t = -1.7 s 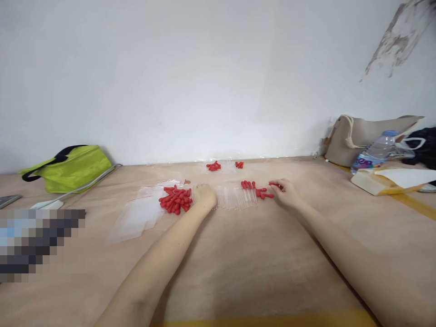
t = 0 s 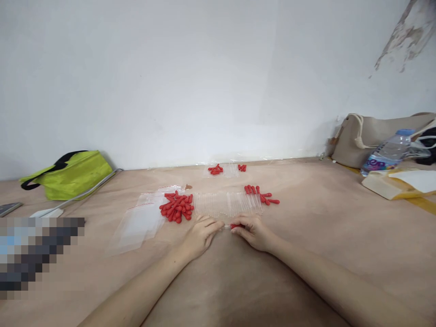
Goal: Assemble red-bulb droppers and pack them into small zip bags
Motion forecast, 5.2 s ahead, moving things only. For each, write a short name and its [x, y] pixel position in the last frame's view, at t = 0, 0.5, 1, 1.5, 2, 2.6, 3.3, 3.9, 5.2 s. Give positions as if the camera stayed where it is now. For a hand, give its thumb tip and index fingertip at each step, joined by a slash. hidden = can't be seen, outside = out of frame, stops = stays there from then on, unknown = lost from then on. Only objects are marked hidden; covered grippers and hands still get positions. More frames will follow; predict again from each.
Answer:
red rubber bulb: [235, 226] [236, 230] [235, 221] [268, 173] [263, 183] hidden hidden hidden hidden
red rubber bulb: [267, 195] [267, 195] [267, 195] [267, 195] [269, 191] [272, 187] [254, 205] [242, 211] [238, 225]
clear glass dropper tube: hidden hidden hidden hidden hidden hidden hidden [225, 218] [229, 227]
left hand: [218, 228]/[225, 227] [221, 230]/[228, 230] [223, 229]/[229, 223] [223, 229]/[227, 224] [223, 230]/[226, 229] [212, 212]/[212, 213] [228, 199]/[226, 199] [216, 221]/[222, 220] [222, 228]/[230, 226]
right hand: [233, 229]/[229, 230] [233, 233]/[229, 234] [231, 226]/[227, 222] [260, 174]/[261, 172] [260, 183]/[261, 184] [269, 187]/[271, 189] [256, 208]/[250, 199] [244, 214]/[240, 211] [237, 228]/[232, 231]

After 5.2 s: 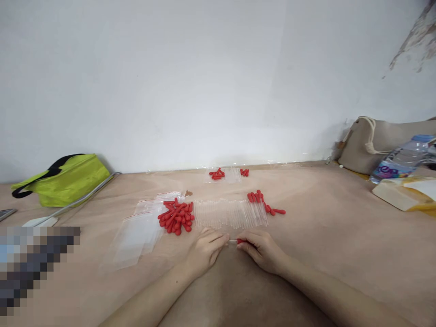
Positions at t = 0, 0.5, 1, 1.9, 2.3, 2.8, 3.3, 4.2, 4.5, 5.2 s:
red rubber bulb: [242, 241] [243, 246] [241, 242] [257, 190] [262, 197] hidden hidden hidden hidden hidden
clear glass dropper tube: [232, 241] [233, 245] [231, 244] [261, 210] [265, 212] hidden hidden hidden hidden hidden
red rubber bulb: [280, 212] [280, 212] [280, 212] [280, 212] [280, 212] [284, 209] [285, 201] [281, 198] [247, 228] [242, 237]
clear glass dropper tube: hidden hidden hidden hidden hidden hidden hidden [222, 212] [228, 232] [229, 237]
left hand: [225, 243]/[233, 240] [226, 247]/[235, 245] [229, 246]/[235, 243] [225, 241]/[228, 231] [226, 242]/[229, 232] [219, 223]/[220, 225] [231, 205]/[225, 206] [222, 206]/[222, 209] [218, 237]/[223, 235] [222, 242]/[228, 239]
right hand: [241, 244]/[236, 246] [240, 249]/[239, 251] [237, 247]/[232, 244] [254, 195]/[250, 185] [266, 195]/[268, 195] [279, 212]/[281, 211] [280, 202]/[284, 204] [277, 199]/[278, 194] [246, 230]/[241, 226] [239, 243]/[237, 241]

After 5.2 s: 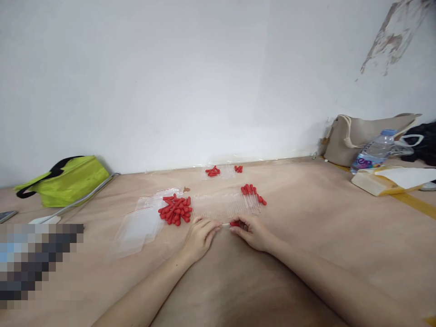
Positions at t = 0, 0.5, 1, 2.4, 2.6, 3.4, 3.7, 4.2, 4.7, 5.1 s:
red rubber bulb: [235, 223] [236, 227] [235, 232] [254, 183] [252, 186] [254, 190] hidden hidden hidden hidden
clear glass dropper tube: [224, 224] [225, 228] [226, 234] [257, 200] [256, 201] hidden hidden hidden hidden hidden
red rubber bulb: [264, 202] [264, 202] [264, 202] [264, 202] [264, 202] [261, 198] [262, 197] [262, 197] [262, 196] [262, 190]
left hand: [217, 229]/[223, 227] [216, 232]/[225, 229] [219, 234]/[226, 234] [225, 235]/[228, 235] [224, 235]/[228, 236] [225, 234]/[228, 236] [216, 218]/[215, 219] [228, 201]/[221, 201] [226, 200]/[222, 201] [212, 219]/[215, 222]
right hand: [233, 229]/[231, 228] [233, 231]/[232, 232] [233, 236]/[233, 237] [252, 186]/[248, 179] [250, 187]/[249, 179] [263, 198]/[265, 195] [263, 197]/[266, 193] [263, 198]/[265, 195] [263, 198]/[264, 195] [259, 193]/[256, 191]

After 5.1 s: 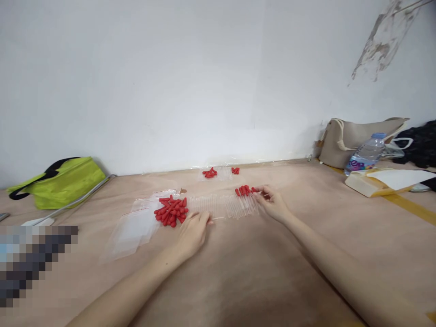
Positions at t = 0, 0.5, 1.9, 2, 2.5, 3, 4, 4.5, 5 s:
red rubber bulb: [258, 191] [232, 221] [235, 229] [235, 229] [234, 233] [235, 221] [256, 184] hidden hidden
clear glass dropper tube: [216, 219] [221, 223] [224, 229] [224, 229] [225, 233] [225, 226] hidden hidden hidden
left hand: [208, 220]/[211, 223] [212, 227]/[218, 225] [214, 232]/[224, 226] [214, 233]/[224, 228] [217, 235]/[227, 232] [219, 233]/[226, 226] [220, 235]/[225, 234] [220, 235]/[225, 236] [215, 228]/[217, 229]
right hand: [254, 194]/[252, 192] [231, 225]/[227, 223] [233, 231]/[229, 232] [233, 233]/[230, 234] [232, 236]/[230, 237] [230, 228]/[228, 222] [252, 186]/[253, 183] [261, 187]/[261, 188] [264, 186]/[262, 187]

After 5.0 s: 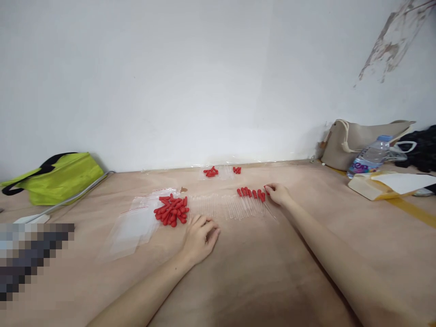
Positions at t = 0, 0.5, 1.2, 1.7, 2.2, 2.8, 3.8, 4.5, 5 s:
red rubber bulb: [270, 187] [276, 190] [275, 196] [274, 192] [236, 219] [235, 221] [235, 230] [235, 233] [238, 212]
clear glass dropper tube: hidden hidden [223, 191] [223, 217] [223, 219] [225, 221] [226, 231] [226, 233] [227, 223]
left hand: [217, 229]/[219, 230] [224, 201]/[220, 202] [221, 197]/[218, 199] [216, 222]/[219, 221] [215, 221]/[218, 221] [215, 224]/[224, 220] [216, 230]/[225, 229] [223, 233]/[229, 232] [226, 232]/[232, 222]
right hand: [266, 187]/[264, 188] [273, 192]/[267, 190] [269, 200]/[276, 205] [270, 192]/[267, 194] [231, 224]/[229, 221] [231, 225]/[228, 223] [232, 234]/[230, 234] [232, 235]/[229, 237] [234, 216]/[231, 207]

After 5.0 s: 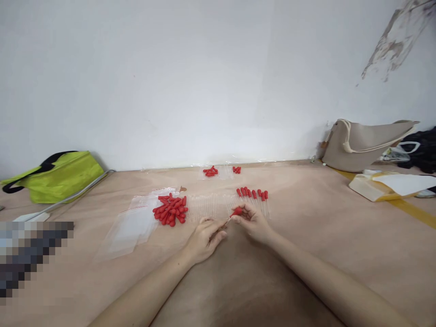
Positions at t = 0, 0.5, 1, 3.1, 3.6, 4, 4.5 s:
red rubber bulb: [237, 212] [273, 189] [272, 192] hidden hidden [268, 194] [268, 194]
clear glass dropper tube: [226, 223] [273, 206] [272, 207] hidden hidden hidden [272, 208]
red rubber bulb: hidden hidden hidden hidden hidden [184, 200] [213, 217]
clear glass dropper tube: hidden hidden hidden hidden hidden [247, 198] [226, 217]
left hand: [225, 232]/[231, 222] [225, 234]/[230, 233] [225, 234]/[229, 233] [205, 211]/[203, 212] [189, 207]/[187, 208] [189, 197]/[189, 197] [216, 219]/[214, 214]
right hand: [233, 216]/[231, 207] [269, 191]/[268, 188] [269, 193]/[269, 189] unknown

